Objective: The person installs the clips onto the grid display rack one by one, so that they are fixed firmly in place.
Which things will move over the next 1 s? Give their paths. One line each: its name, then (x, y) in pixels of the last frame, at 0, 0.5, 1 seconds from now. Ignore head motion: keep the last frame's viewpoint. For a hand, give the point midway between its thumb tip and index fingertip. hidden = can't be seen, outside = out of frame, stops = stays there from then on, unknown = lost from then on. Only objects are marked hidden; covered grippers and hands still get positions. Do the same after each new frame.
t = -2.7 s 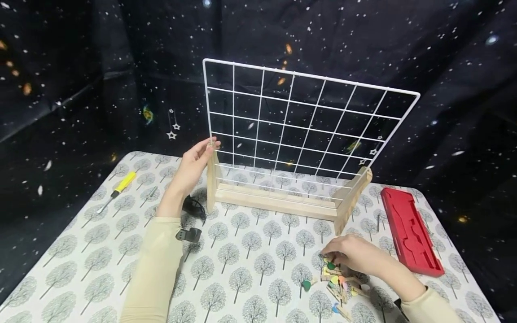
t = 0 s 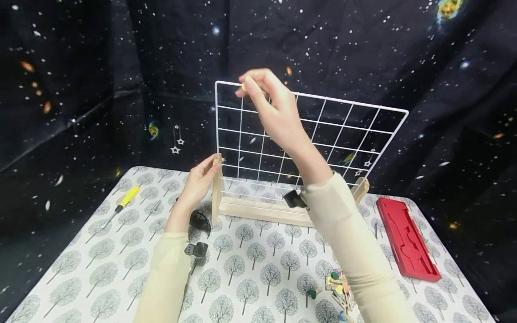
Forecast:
yellow heart clip: (244, 87) (221, 57) (219, 58)
right hand: (239, 87) (214, 58) (215, 58)

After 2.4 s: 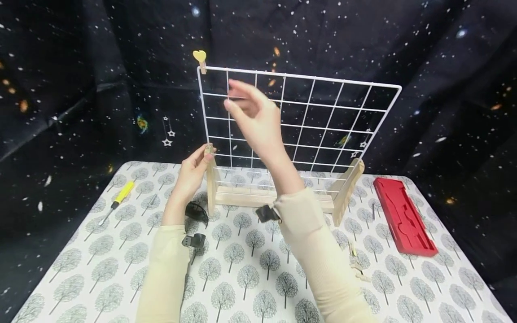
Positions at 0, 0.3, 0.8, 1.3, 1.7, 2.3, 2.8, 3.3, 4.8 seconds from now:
green heart clip: hidden hidden (312, 273) (313, 272) (316, 273) (297, 242) (262, 153) (224, 72) (216, 60)
right hand: (226, 96) (251, 152) (296, 238) (308, 272) (309, 273) (289, 243) (259, 150) (223, 63) (236, 57)

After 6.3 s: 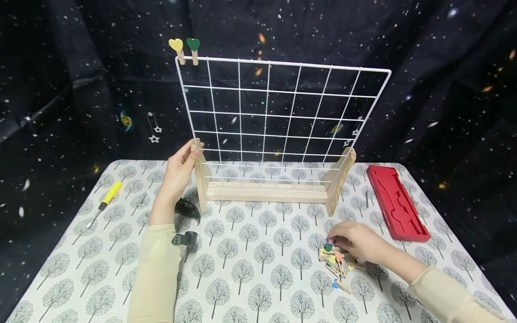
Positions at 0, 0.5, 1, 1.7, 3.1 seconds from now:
purple heart clip: (331, 241) (328, 239) (317, 232) (253, 150) (208, 50)
right hand: (327, 238) (322, 239) (310, 230) (249, 152) (206, 51)

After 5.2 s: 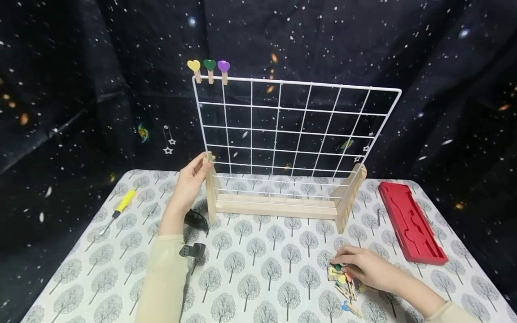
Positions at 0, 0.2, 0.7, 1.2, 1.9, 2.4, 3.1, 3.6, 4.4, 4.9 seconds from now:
green heart clip: (338, 267) (340, 267) (341, 264) (333, 244) (265, 159) (240, 85) (238, 72) stops
right hand: (331, 263) (332, 264) (334, 261) (326, 241) (261, 159) (235, 84) (234, 71) (234, 70) (309, 199) (349, 251)

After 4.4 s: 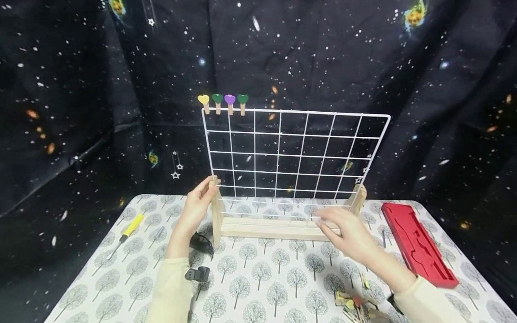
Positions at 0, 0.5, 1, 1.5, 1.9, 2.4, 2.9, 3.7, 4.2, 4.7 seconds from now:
yellow heart clip: (365, 282) (365, 282) (365, 283) (368, 281) (369, 281) (360, 269) (323, 222) (258, 103) stops
right hand: (311, 217) (354, 271) (356, 284) (359, 281) (361, 282) (350, 268) (315, 220) (254, 104) (250, 100) (275, 145)

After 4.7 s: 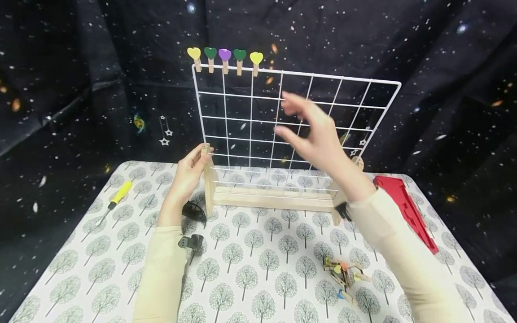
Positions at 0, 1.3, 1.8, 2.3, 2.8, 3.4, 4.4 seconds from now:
yellow heart clip: (330, 262) (330, 259) (331, 253) (328, 250) (315, 202) (289, 127) (274, 59)
right hand: (276, 115) (322, 256) (324, 246) (316, 249) (305, 198) (276, 128) (269, 52)

